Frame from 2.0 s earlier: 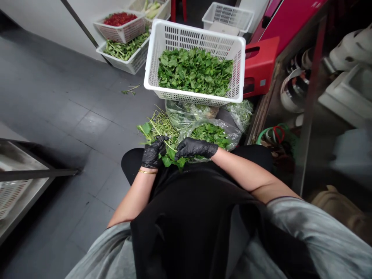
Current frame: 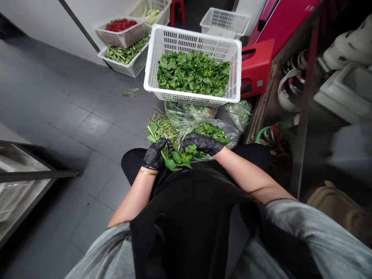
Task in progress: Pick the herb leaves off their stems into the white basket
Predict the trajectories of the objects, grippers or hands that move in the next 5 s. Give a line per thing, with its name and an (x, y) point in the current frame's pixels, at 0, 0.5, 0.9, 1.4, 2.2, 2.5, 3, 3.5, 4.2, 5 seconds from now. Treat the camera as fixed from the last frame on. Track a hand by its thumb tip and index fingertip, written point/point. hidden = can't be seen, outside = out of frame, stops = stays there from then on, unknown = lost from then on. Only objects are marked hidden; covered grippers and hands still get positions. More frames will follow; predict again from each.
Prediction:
small bunch of leafy herb stems: (171, 153) (156, 149) (157, 150) (170, 151) (158, 150) (167, 153) (174, 156) (173, 158) (157, 145) (176, 140)
left hand: (169, 140)/(169, 143) (153, 135)/(153, 136) (159, 138)/(160, 135) (174, 144)/(172, 142) (159, 139)/(160, 137) (174, 147)/(172, 144) (174, 150)/(178, 150) (171, 152)/(174, 159) (153, 135)/(157, 135) (171, 140)/(175, 136)
right hand: (182, 144)/(184, 148) (168, 147)/(171, 151) (156, 146)/(160, 146) (168, 138)/(172, 142) (183, 66)/(185, 69) (165, 131)/(169, 127) (182, 123)/(185, 125) (186, 147)/(186, 143) (196, 71)/(197, 69) (179, 107)/(178, 112)

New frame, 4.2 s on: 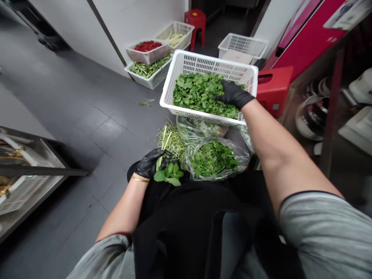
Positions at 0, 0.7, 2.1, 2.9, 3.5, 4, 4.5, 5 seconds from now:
small bunch of leafy herb stems: (165, 164) (184, 162) (176, 168) (160, 156) (162, 160) (174, 166) (175, 169) (179, 169)
left hand: (163, 153)/(167, 154) (180, 162)/(185, 157) (181, 165)/(178, 160) (161, 144)/(161, 146) (168, 149)/(167, 148) (181, 163)/(176, 156) (180, 166)/(178, 163) (176, 162)/(176, 162)
right hand: (212, 97)/(213, 95) (192, 131)/(190, 134) (207, 131)/(210, 137) (197, 146)/(191, 139) (208, 131)/(209, 137) (177, 151)/(178, 151) (182, 150)/(181, 150) (180, 159)/(185, 160)

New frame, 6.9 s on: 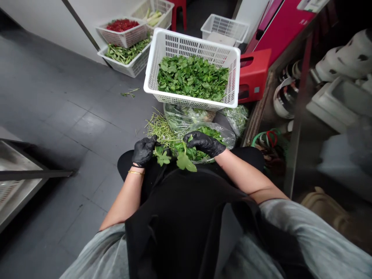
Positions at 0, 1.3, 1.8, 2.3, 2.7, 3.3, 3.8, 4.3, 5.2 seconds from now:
small bunch of leafy herb stems: (170, 155) (169, 139) (164, 147) (169, 147) (172, 149) (163, 151) (168, 147) (144, 127) hidden
left hand: (157, 138)/(158, 144) (154, 136)/(156, 139) (152, 140)/(154, 150) (165, 143)/(164, 145) (174, 149)/(170, 149) (161, 145)/(159, 146) (166, 144)/(165, 142) (153, 130)/(153, 131) (164, 129)/(166, 137)
right hand: (185, 147)/(184, 145) (190, 134)/(190, 131) (168, 140)/(167, 140) (174, 136)/(171, 135) (170, 143)/(169, 140) (200, 123)/(203, 124) (166, 148)/(166, 147) (185, 94)/(187, 98) (204, 147)/(201, 146)

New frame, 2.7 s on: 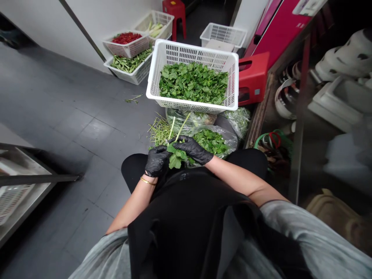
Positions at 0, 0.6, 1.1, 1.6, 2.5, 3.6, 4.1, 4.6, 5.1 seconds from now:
small bunch of leafy herb stems: (174, 152) (165, 154) (170, 150) (147, 131) hidden hidden hidden hidden hidden
large bunch of leafy herb stems: hidden hidden hidden hidden hidden hidden (210, 141) (211, 130) (191, 148)
left hand: (176, 152)/(172, 152) (163, 148)/(162, 149) (168, 147)/(167, 145) (156, 134)/(156, 135) (167, 133)/(168, 141) (180, 143)/(178, 146) (178, 143)/(176, 147) (187, 151)/(186, 153) (197, 143)/(193, 140)
right hand: (172, 146)/(171, 144) (201, 126)/(204, 127) (169, 151)/(168, 150) (186, 99)/(187, 102) (206, 150)/(204, 148) (214, 152)/(211, 151) (222, 146)/(220, 145) (215, 136)/(214, 132) (187, 150)/(184, 149)

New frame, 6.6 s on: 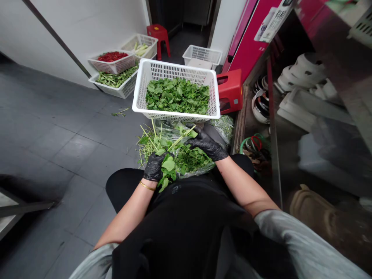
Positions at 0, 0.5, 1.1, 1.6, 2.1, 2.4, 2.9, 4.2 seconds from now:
large bunch of leafy herb stems: (167, 157) (162, 166) (162, 164) (162, 170) (167, 167) (159, 165) (166, 166) (160, 160)
left hand: (172, 153)/(169, 152) (166, 162)/(165, 162) (169, 160)/(166, 160) unknown
right hand: (187, 143)/(184, 127) (195, 131)/(188, 131) (195, 122)/(199, 128) (194, 149)/(192, 146) (171, 165)/(172, 161) (193, 146)/(194, 152) (177, 148)/(178, 148) (171, 90)/(176, 82)

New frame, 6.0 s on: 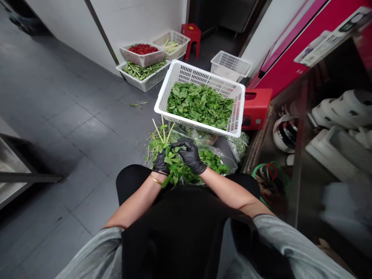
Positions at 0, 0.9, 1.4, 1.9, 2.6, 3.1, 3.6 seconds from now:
large bunch of leafy herb stems: (169, 157) (171, 158) (168, 149) (162, 151) (151, 159) (166, 164) (166, 174)
left hand: (173, 144)/(174, 146) (181, 158)/(180, 156) (177, 144)/(173, 143) (168, 142)/(169, 144) (155, 144)/(160, 148) (164, 152)/(166, 152) (174, 167)/(174, 161)
right hand: (178, 147)/(175, 147) (180, 155)/(183, 156) (189, 124)/(188, 129) (174, 125)/(171, 125) (195, 103)/(196, 110) (180, 138)/(176, 140) (185, 141)/(183, 145)

